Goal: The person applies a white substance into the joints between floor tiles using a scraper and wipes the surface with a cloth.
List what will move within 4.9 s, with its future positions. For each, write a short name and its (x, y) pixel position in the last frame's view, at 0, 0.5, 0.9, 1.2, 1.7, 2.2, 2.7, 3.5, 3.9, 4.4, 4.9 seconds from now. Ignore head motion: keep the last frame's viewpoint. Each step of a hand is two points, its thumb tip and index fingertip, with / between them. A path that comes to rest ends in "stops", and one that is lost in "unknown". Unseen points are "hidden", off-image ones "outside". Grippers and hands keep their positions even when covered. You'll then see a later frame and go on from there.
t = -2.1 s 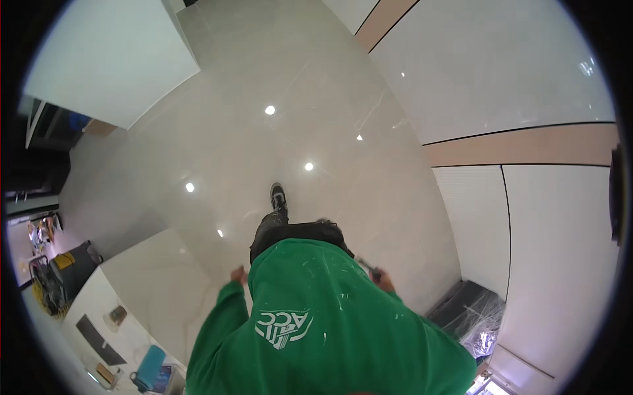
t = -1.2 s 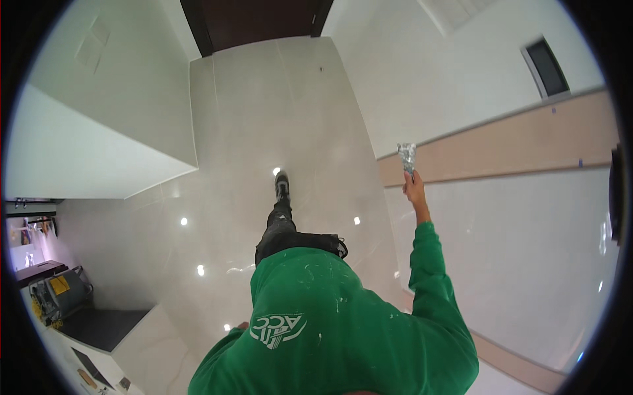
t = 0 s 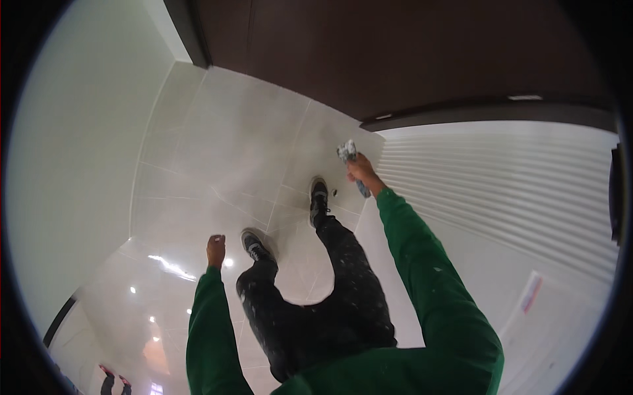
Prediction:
grout-stained metal scraper with blue handle: (352, 163) (325, 126) (320, 123) (321, 124) (320, 123) (311, 145) (298, 181) (312, 166) (314, 133) (307, 148) (291, 206)
left hand: (222, 236)/(219, 235) (219, 153)/(204, 149) (220, 145)/(197, 150) stops
right hand: (346, 158)/(349, 160) (320, 125)/(322, 126) (316, 120)/(322, 119) (318, 122)/(323, 122) (316, 124)/(322, 119) (308, 146)/(313, 142) (296, 183)/(302, 179) (307, 168)/(314, 164) (309, 133)/(319, 127) (304, 149)/(311, 142) (289, 205)/(295, 199)

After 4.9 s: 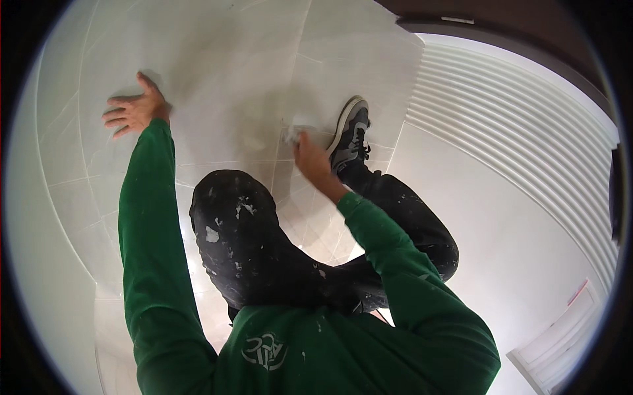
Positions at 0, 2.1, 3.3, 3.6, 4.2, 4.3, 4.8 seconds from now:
grout-stained metal scraper with blue handle: (298, 142) (272, 86) (259, 70) (266, 97) (302, 32) (306, 22) (298, 18)
right hand: (294, 141)/(302, 128) (262, 85)/(271, 72) (253, 69)/(261, 60) (258, 89)/(278, 78) (298, 32)/(303, 31) (301, 22)/(305, 22) (298, 14)/(299, 17)

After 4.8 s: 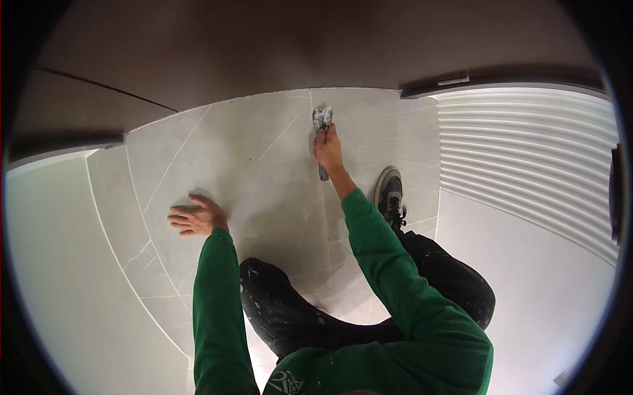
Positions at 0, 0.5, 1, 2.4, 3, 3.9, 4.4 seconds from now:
grout-stained metal scraper with blue handle: (322, 132) (322, 126) (320, 113) (306, 139) (301, 116) (304, 119) (321, 147)
right hand: (321, 129)/(323, 130) (319, 123)/(321, 124) (317, 111)/(320, 112) (303, 141)/(313, 128) (297, 122)/(307, 113) (300, 118)/(307, 110) (324, 141)/(317, 148)

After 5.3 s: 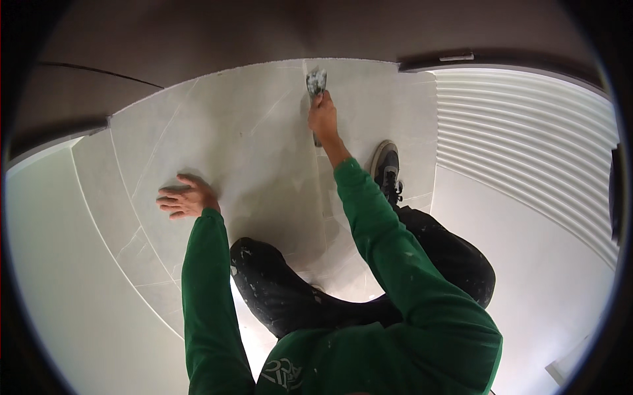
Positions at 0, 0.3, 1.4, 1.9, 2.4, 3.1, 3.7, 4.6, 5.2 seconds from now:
grout-stained metal scraper with blue handle: (316, 97) (316, 96) (322, 107) (332, 95) (322, 77) (331, 182) (336, 246) (319, 229) (206, 161)
right hand: (317, 93)/(316, 96) (316, 90)/(315, 93) (321, 111)/(325, 108) (328, 99)/(336, 93) (321, 80)/(326, 71) (329, 189)/(334, 177) (335, 249)/(340, 242) (322, 235)/(323, 225) (179, 168)/(190, 159)

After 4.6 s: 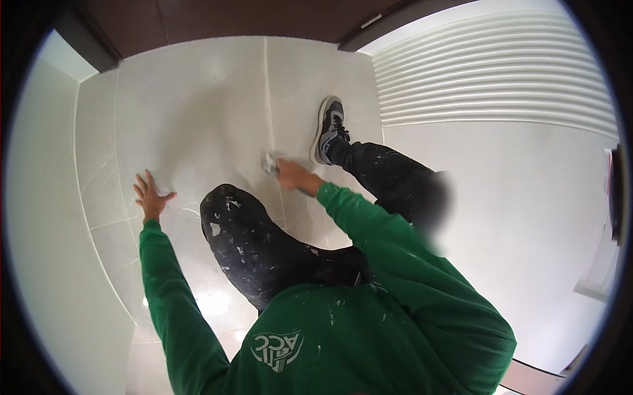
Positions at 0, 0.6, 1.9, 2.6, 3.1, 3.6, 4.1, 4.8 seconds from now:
grout-stained metal scraper with blue handle: (275, 167) (201, 70) (191, 68) (193, 78) (198, 112) (207, 157) (210, 181) (183, 61)
left hand: (173, 196)/(145, 171) (165, 222)/(155, 225) (189, 231)/(193, 249) stops
right hand: (277, 171)/(279, 166) (184, 67)/(190, 70) (182, 66)/(187, 63) (183, 80)/(187, 74) (187, 113)/(193, 106) (199, 157)/(203, 149) (204, 182)/(206, 174) (181, 64)/(183, 58)

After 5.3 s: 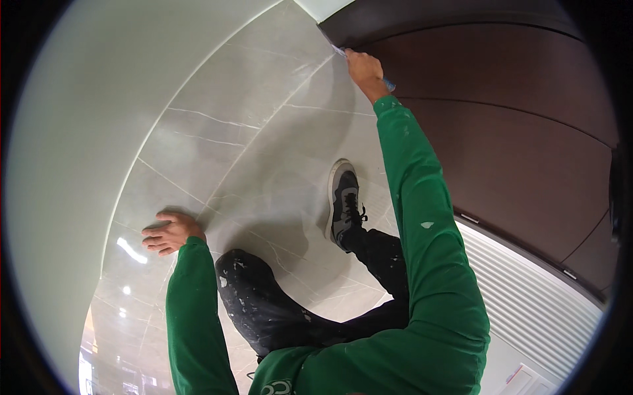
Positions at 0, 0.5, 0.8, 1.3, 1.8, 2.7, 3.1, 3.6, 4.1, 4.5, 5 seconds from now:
grout-stained metal scraper with blue handle: (354, 61) (353, 57) (351, 64) (362, 62) (369, 58) (369, 61) (364, 63) (371, 61) (361, 68) (350, 72) (349, 68)
right hand: (348, 58)/(349, 56) (350, 55)/(345, 52) (344, 63)/(338, 58) (354, 59)/(350, 51) (349, 55)/(345, 52) (349, 55)/(342, 52) (343, 61)/(335, 60) (351, 55)/(343, 51) (352, 70)/(346, 64) (339, 57)/(342, 55) (345, 53)/(344, 55)

